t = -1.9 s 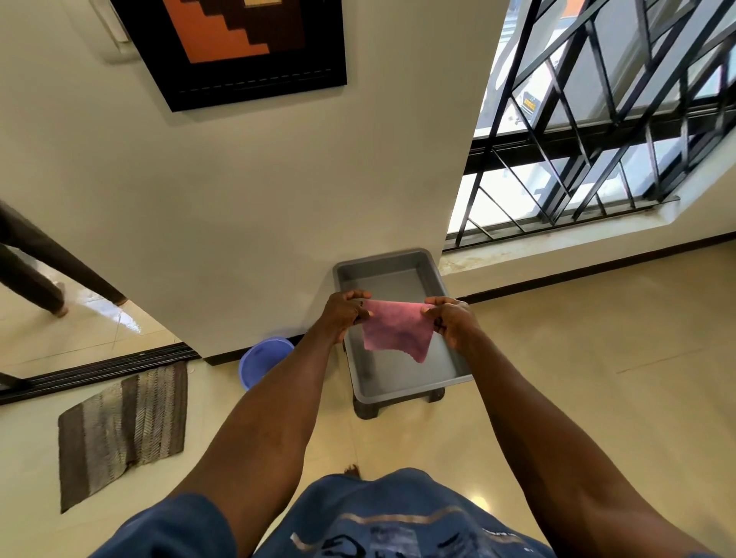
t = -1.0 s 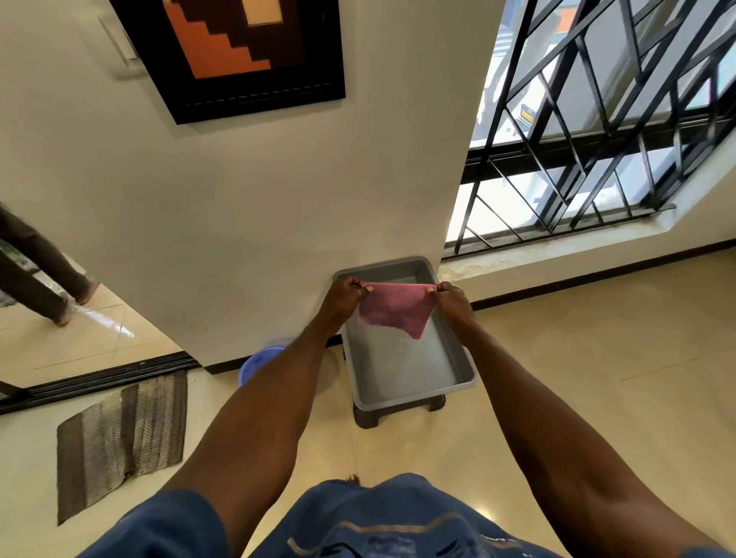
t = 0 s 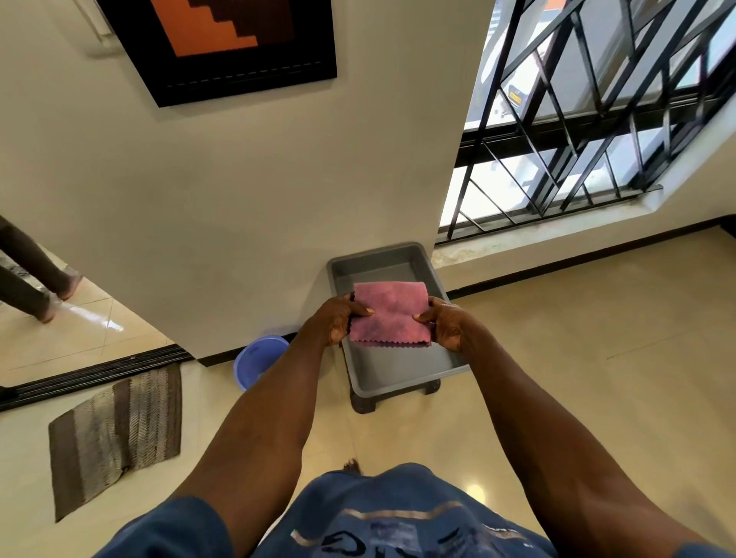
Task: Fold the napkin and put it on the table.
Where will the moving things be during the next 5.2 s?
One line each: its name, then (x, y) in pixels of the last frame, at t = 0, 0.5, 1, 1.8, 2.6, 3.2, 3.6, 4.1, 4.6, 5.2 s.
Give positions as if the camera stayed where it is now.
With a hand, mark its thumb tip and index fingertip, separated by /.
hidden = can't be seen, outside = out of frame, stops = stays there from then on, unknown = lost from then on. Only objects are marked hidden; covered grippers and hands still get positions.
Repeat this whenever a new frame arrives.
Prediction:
pink cloth napkin: (391, 313) (393, 300) (387, 292) (454, 307) (701, 309) outside outside outside outside outside
left hand: (374, 318)/(373, 303) (358, 294)/(368, 288) (368, 285)/(366, 275) (459, 302)/(456, 309) (711, 291)/(702, 298) outside outside outside outside outside
right hand: (414, 319)/(410, 306) (423, 294)/(420, 294) (409, 290)/(411, 275) (473, 296)/(477, 295) (705, 313)/(689, 319) outside outside outside outside outside

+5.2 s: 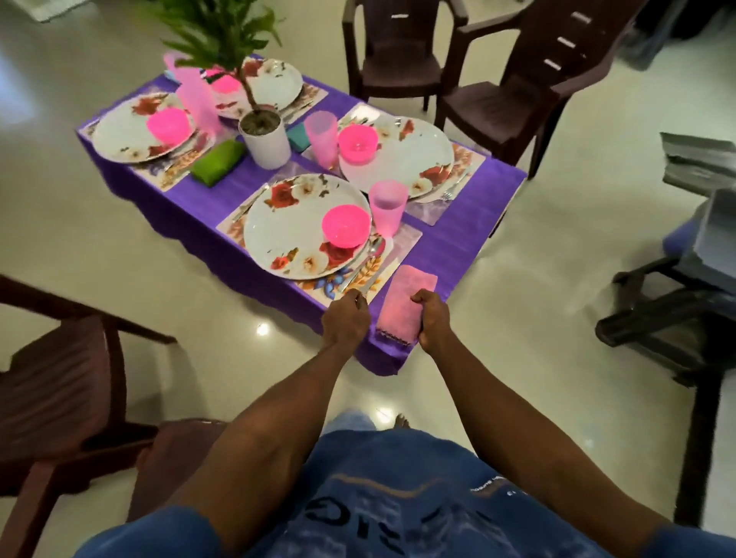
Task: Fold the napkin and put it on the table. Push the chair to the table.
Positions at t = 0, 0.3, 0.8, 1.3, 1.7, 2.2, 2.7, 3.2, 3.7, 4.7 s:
pink cloth napkin: (405, 305) (417, 282) (413, 264) (414, 267) (415, 272) (412, 268) (421, 271) stops
left hand: (358, 296)/(358, 301) (383, 256)/(381, 261) (377, 241)/(373, 249) (377, 239)/(370, 248) (388, 243)/(384, 250) (389, 243)/(386, 248) (441, 272)/(436, 275) (504, 370)/(508, 352) (524, 341)/(521, 332) (466, 535)/(460, 523)
right hand: (411, 299)/(408, 295) (424, 277)/(425, 277) (420, 259)/(422, 257) (411, 270)/(431, 249) (404, 282)/(425, 251) (409, 271)/(438, 248) (467, 311)/(470, 301) (538, 398)/(533, 390) (562, 358)/(557, 349) (503, 474)/(486, 464)

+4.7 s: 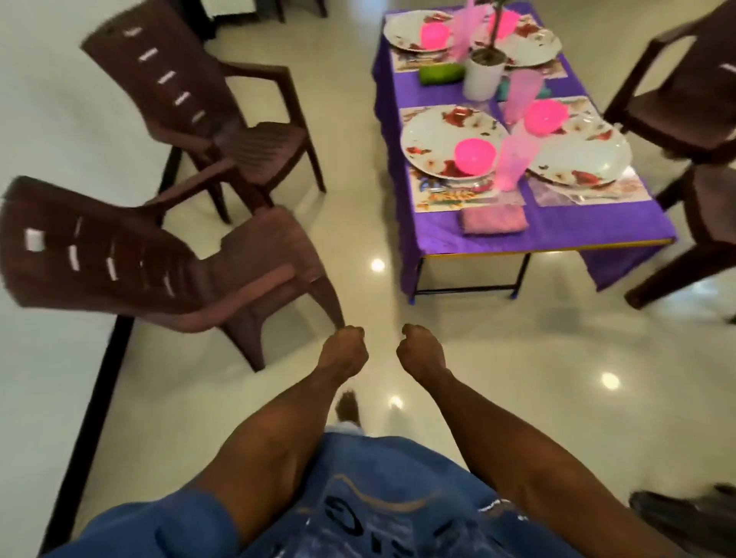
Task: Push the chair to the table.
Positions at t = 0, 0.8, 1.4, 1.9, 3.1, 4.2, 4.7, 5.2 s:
brown plastic armchair: (207, 276) (207, 276) (202, 265) (218, 266) (255, 216) (256, 216) (283, 214) (281, 205)
left hand: (356, 345)/(360, 343) (5, 357)/(21, 328) (8, 245)/(18, 213) (30, 233)/(54, 228) (119, 129)/(132, 132) (136, 124)/(146, 133) (171, 123)/(182, 130) (154, 121)/(176, 109)
right hand: (408, 344)/(406, 337) (94, 331)/(101, 327) (38, 233)/(41, 235) (59, 241)/(78, 250) (135, 148)/(130, 162) (116, 164)/(122, 166) (154, 160)/(160, 162) (150, 147)/(171, 144)

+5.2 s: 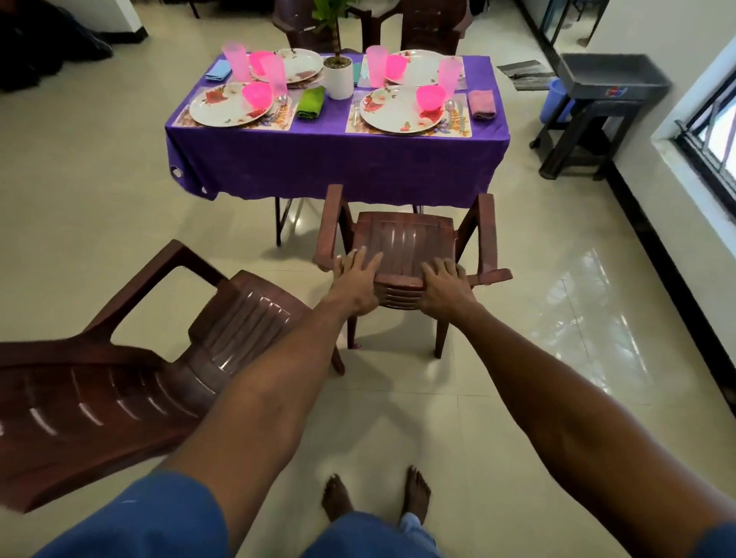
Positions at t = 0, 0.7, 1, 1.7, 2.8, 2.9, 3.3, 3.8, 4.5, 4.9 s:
brown plastic armchair: (178, 380) (178, 380) (178, 380) (172, 336) (202, 274) (205, 275) (205, 273) (219, 259) (235, 249) (236, 252)
left hand: (372, 297)/(378, 252) (90, 447)/(75, 433) outside (0, 378)/outside (59, 295)/(73, 286) (50, 296)/(54, 281) (56, 288)/(62, 285) (81, 267)/(89, 260) (102, 254)/(105, 245) (107, 263)/(113, 248)
right hand: (417, 301)/(424, 269) (164, 443)/(162, 409) (86, 501)/(77, 437) (74, 404)/(51, 378) (88, 304)/(126, 291) (120, 301)/(131, 290) (132, 279)/(137, 282) (162, 262)/(165, 266) (173, 254)/(179, 251) (187, 259)/(189, 255)

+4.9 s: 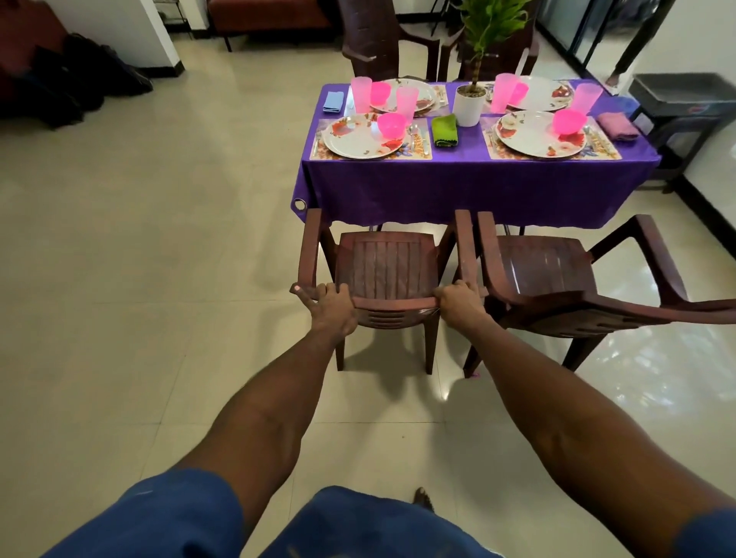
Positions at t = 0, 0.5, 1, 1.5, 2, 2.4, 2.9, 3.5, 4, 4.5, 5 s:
brown plastic armchair: (388, 288) (378, 284) (377, 311) stops
brown plastic armchair: (377, 44) (377, 44) (377, 44) (377, 44) (377, 44) (377, 44) (377, 44) (377, 44) (366, 36) (373, 42) (373, 26)
left hand: (347, 314)/(343, 297) (332, 314)/(329, 282) (216, 350)/(221, 330) (182, 277)/(185, 277) (185, 183)/(186, 187) (190, 124)/(191, 128) (234, 79)/(235, 83) (279, 37)/(283, 41) (318, 2)/outside outside outside
right hand: (437, 305)/(432, 301) (378, 302)/(381, 279) (254, 327)/(256, 321) (211, 266)/(213, 269) (212, 173)/(213, 178) (216, 122)/(217, 127) (256, 77)/(257, 81) (297, 39)/(298, 42) outside outside outside

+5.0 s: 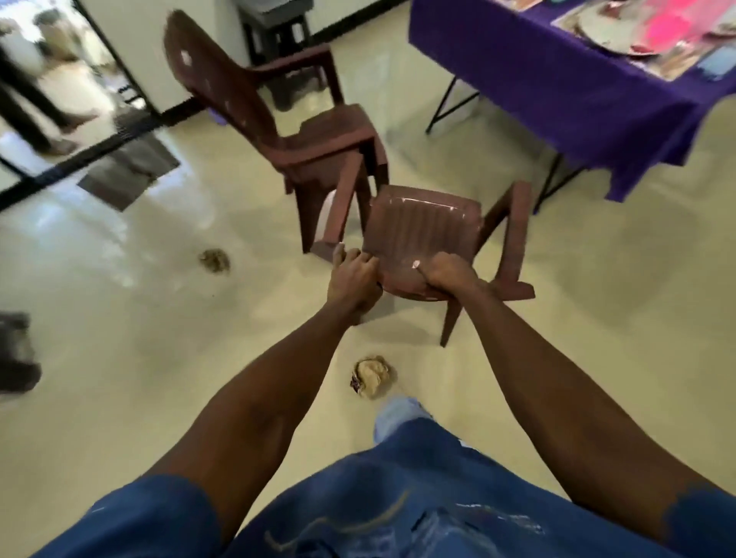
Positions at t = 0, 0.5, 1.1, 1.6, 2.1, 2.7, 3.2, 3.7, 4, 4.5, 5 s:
brown plastic armchair: (416, 255) (410, 258) (389, 247) (398, 220) (446, 182) (468, 160) (469, 158) (462, 163) stops
left hand: (374, 284)/(374, 276) (360, 279)/(363, 275) (308, 239)/(311, 244) (322, 186)/(317, 186) (384, 137)/(388, 138) (412, 107)/(416, 109) (416, 116)/(424, 102) (364, 100)/(381, 80) (249, 86)/(252, 63) (93, 67)/(100, 47) (130, 52)/(144, 24)
right hand: (415, 264)/(428, 274) (426, 275)/(434, 283) (374, 256)/(383, 267) (350, 194)/(346, 218) (428, 144)/(423, 166) (462, 117)/(456, 135) (456, 102)/(460, 127) (403, 104)/(417, 103) (289, 95)/(298, 81) (146, 64)/(156, 54) (177, 70)/(181, 77)

